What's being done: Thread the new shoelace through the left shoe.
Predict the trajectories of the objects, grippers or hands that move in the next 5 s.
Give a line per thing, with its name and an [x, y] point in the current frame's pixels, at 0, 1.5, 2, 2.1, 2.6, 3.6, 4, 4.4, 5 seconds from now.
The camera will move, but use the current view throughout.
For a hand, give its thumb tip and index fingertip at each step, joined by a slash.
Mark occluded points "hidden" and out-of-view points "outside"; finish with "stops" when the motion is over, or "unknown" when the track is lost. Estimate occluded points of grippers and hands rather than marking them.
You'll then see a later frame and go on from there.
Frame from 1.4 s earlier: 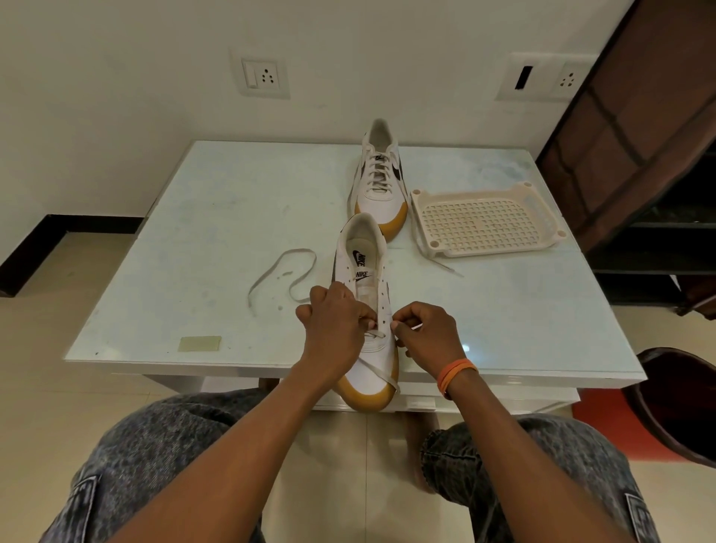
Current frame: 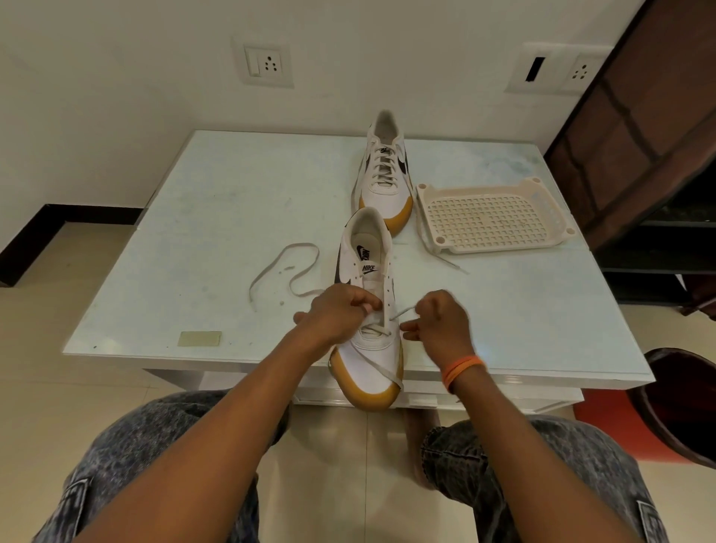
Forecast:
white flat shoelace: [386, 325] [383, 319] [372, 322] [370, 321] [372, 322] [379, 319] [385, 309] [386, 316] [390, 321]
left hand: [368, 306]/[387, 307] [359, 328]/[360, 269] [356, 378]/[344, 371] [357, 379]/[346, 381] [351, 382]/[347, 378] [350, 301]/[363, 283] [348, 303]/[357, 293] [351, 306]/[357, 291] [354, 303]/[359, 281]
right hand: [430, 303]/[425, 309] [415, 301]/[413, 312] [415, 305]/[411, 318] [414, 307]/[411, 321] [411, 313]/[409, 327] [388, 307]/[393, 309] [421, 286]/[426, 286] [397, 328]/[410, 339] [399, 346]/[402, 373]

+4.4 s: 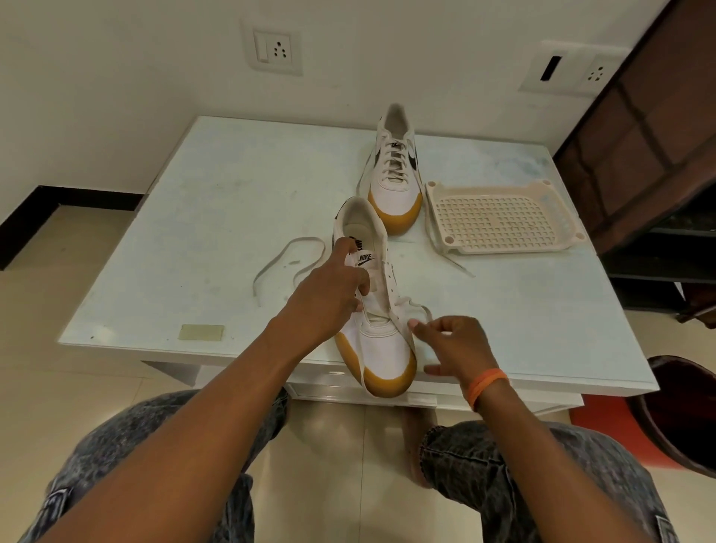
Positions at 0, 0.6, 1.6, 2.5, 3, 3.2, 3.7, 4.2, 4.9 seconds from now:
left hand: [359, 305]/[365, 290] [362, 301]/[368, 279] [358, 306]/[367, 296] [353, 305]/[363, 299] [363, 286]/[359, 276] [360, 315]/[339, 312] [370, 304]/[372, 304] [360, 301]/[373, 288] [366, 318]/[347, 324]
right hand: [406, 329]/[417, 340] [407, 347]/[410, 375] [413, 291]/[411, 298] [449, 272]/[448, 283] [399, 299]/[398, 300] [401, 297]/[401, 296] [411, 295]/[410, 293] [418, 278]/[414, 289] [394, 302]/[397, 311]

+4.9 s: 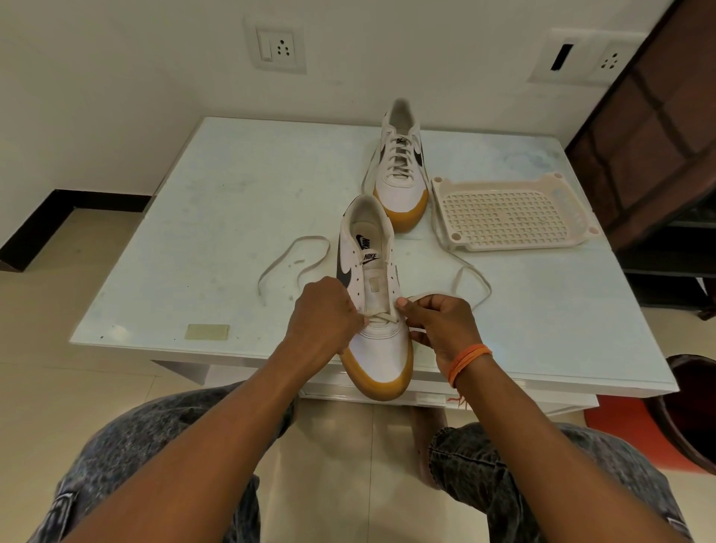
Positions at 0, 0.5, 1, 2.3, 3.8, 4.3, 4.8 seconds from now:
white flat shoelace: [386, 317] [387, 318] [385, 316] [351, 283] [370, 291] [378, 305] [391, 307]
left hand: [370, 317]/[351, 324] [363, 291]/[370, 285] [365, 322]/[351, 293] [337, 253]/[336, 268] [377, 284]/[375, 246] [387, 293]/[388, 253] [368, 277]/[370, 271]
right hand: [399, 301]/[402, 310] [406, 297]/[401, 307] [430, 289]/[416, 299] [370, 304]/[360, 296] [391, 279]/[381, 263] [389, 285]/[386, 290] [412, 273]/[405, 282]

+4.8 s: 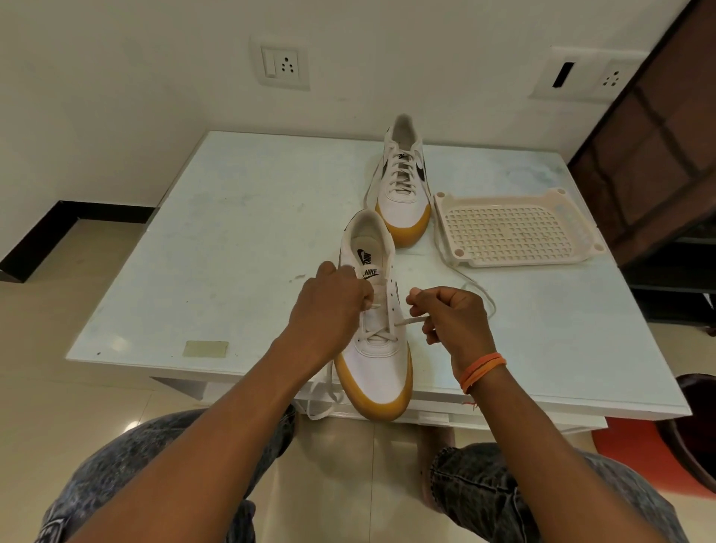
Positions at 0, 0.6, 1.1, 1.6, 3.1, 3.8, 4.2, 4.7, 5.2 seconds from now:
white sneaker with yellow sole: [374, 316] [379, 318] [378, 322] [376, 321] [399, 310] [362, 326] stops
white flat shoelace: [394, 326] [397, 324] [391, 326] [412, 306] [416, 303] [377, 330] [384, 324] [386, 322] [393, 318]
left hand: [370, 295]/[372, 289] [376, 303]/[378, 303] [387, 307]/[387, 310] [380, 306]/[380, 323] [366, 288]/[374, 299] [363, 316]/[370, 307] [360, 312]/[368, 306] [360, 320]/[352, 345] [352, 304]/[369, 286]
right hand: [415, 291]/[408, 300] [406, 311]/[401, 305] [396, 308]/[398, 310] [491, 267]/[488, 264] [450, 275]/[469, 265] [392, 323]/[397, 318] [418, 294]/[427, 280] [401, 304]/[402, 302] [416, 296]/[413, 293]

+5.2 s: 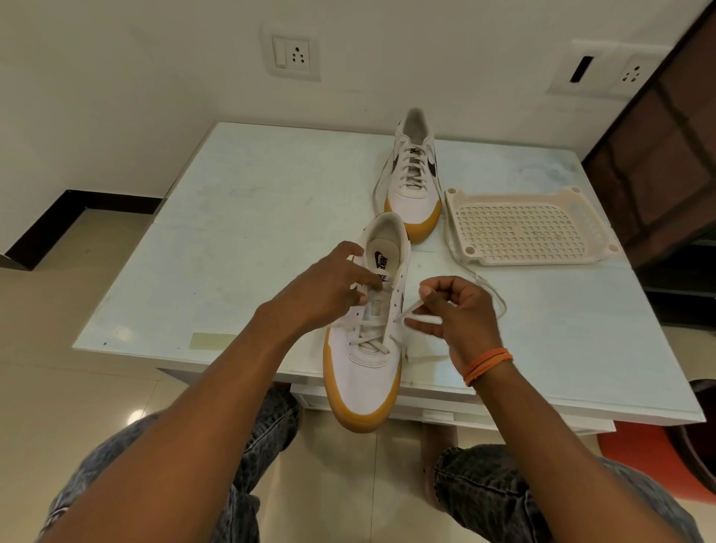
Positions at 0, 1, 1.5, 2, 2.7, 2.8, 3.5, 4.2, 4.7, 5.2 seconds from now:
white flat shoelace: [403, 315] [398, 322] [402, 317] [396, 322] [403, 322] [405, 323] [404, 327] [400, 334] stops
left hand: [360, 300]/[378, 282] [365, 299]/[376, 295] [360, 296]/[372, 298] [380, 315]/[379, 314] [390, 326]/[386, 314] [395, 324]/[390, 309] [381, 316]/[381, 324] [384, 318]/[376, 317] [379, 323]/[372, 317] [393, 320]/[386, 316]
right hand: [426, 293]/[424, 290] [397, 333]/[398, 313] [427, 303]/[437, 281] [401, 316]/[403, 312] [401, 324]/[399, 320] [406, 323]/[402, 320] [397, 317]/[397, 331] stops

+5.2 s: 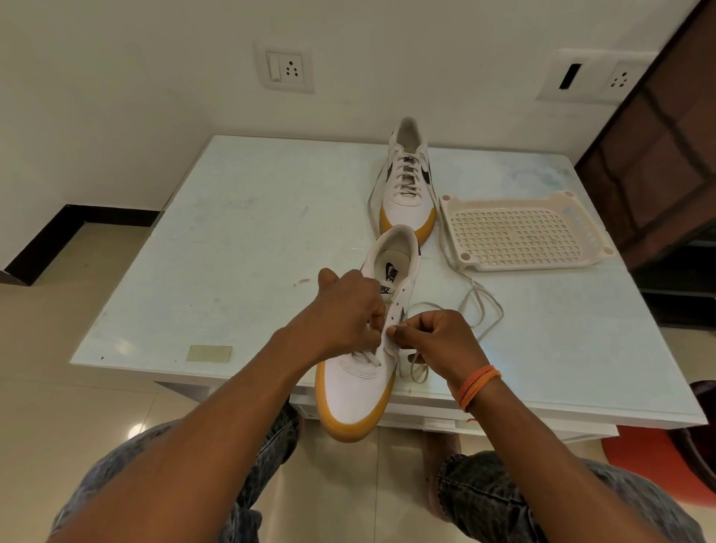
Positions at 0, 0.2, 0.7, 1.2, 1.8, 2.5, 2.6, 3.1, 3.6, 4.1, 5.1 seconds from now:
white sneaker with yellow sole: [369, 335] [375, 333] [375, 335] [372, 336] [370, 334] [366, 330] [366, 330] [359, 324] stops
white flat shoelace: [399, 345] [401, 349] [404, 333] [406, 348] [409, 348] [401, 328] [406, 322] [447, 296] [456, 309] [479, 306] [427, 311]
left hand: [390, 328]/[382, 324] [374, 338]/[370, 332] [379, 315]/[362, 335] [383, 333]/[383, 338] [381, 329]/[374, 329] [359, 295]/[371, 287] [348, 294]/[379, 272] [337, 308]/[354, 303] [341, 308]/[355, 304] [341, 310]/[355, 307] [422, 303]/[412, 292]
right hand: [391, 327]/[394, 336] [392, 329]/[401, 343] [398, 322]/[401, 340] [395, 324]/[394, 332] [389, 334]/[389, 344] [410, 323]/[416, 325] [423, 315]/[426, 314] [460, 241]/[455, 230] [483, 313]/[504, 312] [554, 289]/[551, 299] [430, 293]/[436, 279]

